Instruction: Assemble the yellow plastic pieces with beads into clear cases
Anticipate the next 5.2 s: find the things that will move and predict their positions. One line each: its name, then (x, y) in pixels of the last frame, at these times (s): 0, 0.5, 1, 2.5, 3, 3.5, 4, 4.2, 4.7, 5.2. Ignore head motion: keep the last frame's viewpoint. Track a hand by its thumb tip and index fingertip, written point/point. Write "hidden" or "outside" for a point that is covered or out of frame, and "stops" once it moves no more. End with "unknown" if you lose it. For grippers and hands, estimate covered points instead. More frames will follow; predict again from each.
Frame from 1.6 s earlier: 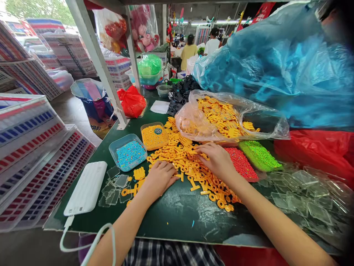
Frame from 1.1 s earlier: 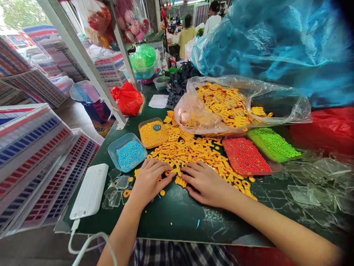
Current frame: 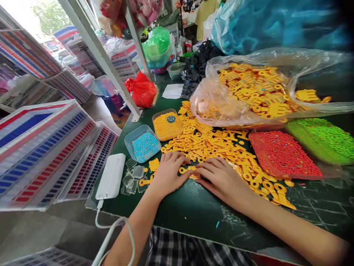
left hand: (193, 170)/(189, 164) (135, 137)/(137, 135) (136, 146)/(141, 142) unknown
right hand: (196, 176)/(193, 173) (198, 177)/(192, 176) (198, 177)/(193, 176) (198, 176)/(193, 177) (197, 176)/(193, 176) (195, 177)/(194, 176) (197, 179)/(196, 171) (199, 178)/(202, 165) (199, 177)/(201, 169) (198, 179)/(199, 169)

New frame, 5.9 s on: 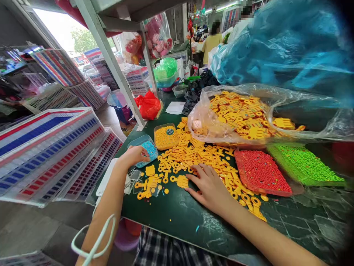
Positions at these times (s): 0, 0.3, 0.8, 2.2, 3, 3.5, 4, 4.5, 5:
left hand: (150, 160)/(148, 160) (151, 153)/(148, 156) (187, 175)/(185, 176) (166, 136)/(166, 138) (180, 139)/(178, 139) (188, 179)/(189, 179) (185, 174)/(186, 173) (169, 145)/(167, 147) (265, 167)/(254, 166)
right hand: (186, 186)/(187, 177) (186, 186)/(189, 177) (186, 185)/(189, 175) (186, 186)/(190, 177) (186, 185)/(191, 176) (187, 186)/(192, 183) (187, 186)/(191, 183) (184, 187)/(190, 185) (177, 218)/(177, 211)

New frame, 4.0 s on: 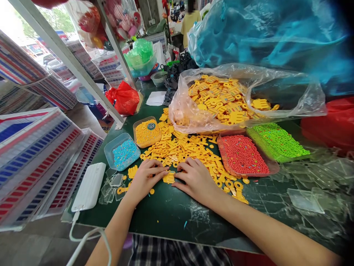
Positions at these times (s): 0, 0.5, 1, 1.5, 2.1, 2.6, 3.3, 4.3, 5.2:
left hand: (168, 172)/(170, 170) (148, 143)/(147, 145) (244, 154)/(234, 154) (236, 164)/(236, 163) (212, 149)/(208, 148) (159, 175)/(160, 175) (168, 181)/(171, 179) (166, 176)/(169, 174) (160, 173)/(161, 172)
right hand: (172, 184)/(176, 179) (168, 186)/(175, 183) (160, 225)/(161, 215) (162, 221)/(155, 212) (210, 153)/(203, 145) (292, 148)/(293, 151) (287, 148)/(288, 150) (181, 170)/(182, 172) (168, 183)/(169, 184)

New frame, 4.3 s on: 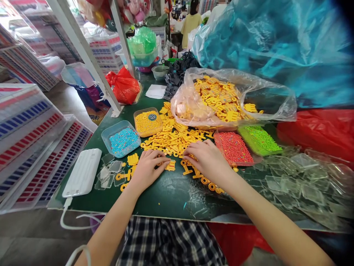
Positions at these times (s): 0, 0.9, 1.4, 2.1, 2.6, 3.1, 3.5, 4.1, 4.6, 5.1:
left hand: (169, 162)/(170, 162) (163, 160)/(164, 159) (166, 164)/(167, 165) (159, 178)/(157, 180) (151, 203)/(151, 204) (147, 201)/(150, 202) (160, 182)/(162, 182) (175, 162)/(174, 163) (189, 152)/(188, 154) (182, 152)/(184, 152)
right hand: (184, 156)/(185, 159) (170, 169)/(171, 170) (170, 167)/(169, 166) (175, 159)/(179, 163) (173, 164)/(178, 165) (171, 166)/(170, 167) (173, 167)/(172, 157) (172, 167)/(173, 157) (196, 145)/(196, 147) (271, 155)/(270, 157)

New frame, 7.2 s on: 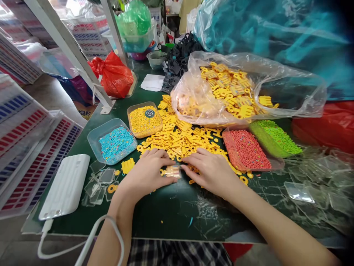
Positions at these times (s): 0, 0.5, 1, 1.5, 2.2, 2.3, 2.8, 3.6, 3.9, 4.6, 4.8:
yellow slotted plastic piece with ring handle: (171, 172) (171, 172) (171, 171) (172, 173) (173, 169) (174, 169) (174, 169) (183, 158) stops
clear square plastic cover: (173, 171) (173, 171) (173, 171) (174, 173) (175, 169) (175, 169) (176, 169) (184, 159) stops
left hand: (176, 178)/(176, 166) (174, 180)/(174, 164) (169, 177)/(170, 167) (168, 177)/(171, 167) (171, 173)/(173, 164) (171, 173)/(173, 164) (172, 174)/(175, 164) (178, 163)/(177, 165) (179, 161)/(179, 162) (177, 160)/(177, 162) (176, 161)/(176, 163)
right hand: (182, 166)/(184, 166) (180, 178)/(180, 168) (179, 178)/(179, 168) (178, 180)/(178, 168) (177, 175)/(181, 167) (177, 175)/(180, 167) (177, 176)/(182, 169) (182, 164)/(192, 161) (183, 162)/(195, 160) stops

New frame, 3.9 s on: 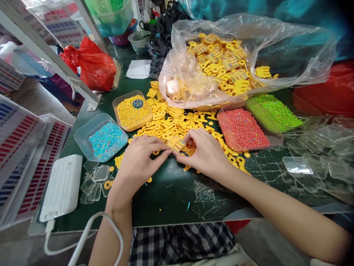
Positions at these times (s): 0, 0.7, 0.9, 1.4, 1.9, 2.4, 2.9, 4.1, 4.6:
yellow slotted plastic piece with ring handle: (176, 144) (176, 144) (176, 144) (176, 145) (175, 148) (175, 150) (172, 156) (167, 156) (168, 157)
clear square plastic cover: (178, 146) (178, 145) (178, 145) (177, 147) (176, 149) (176, 151) (174, 158) (169, 157) (169, 156)
left hand: (170, 150)/(171, 151) (168, 149)/(169, 151) (167, 150)/(167, 153) (166, 151)/(167, 155) (165, 151)/(166, 156) (165, 154)/(166, 159) (161, 161)/(162, 166) (159, 152)/(160, 156) (163, 151)/(164, 155)
right hand: (175, 150)/(187, 147) (174, 151)/(188, 147) (174, 151)/(188, 147) (174, 153)/(186, 148) (175, 154)/(185, 150) (175, 156)/(184, 152) (170, 162)/(180, 158) (165, 160)/(169, 147) (172, 152)/(166, 151)

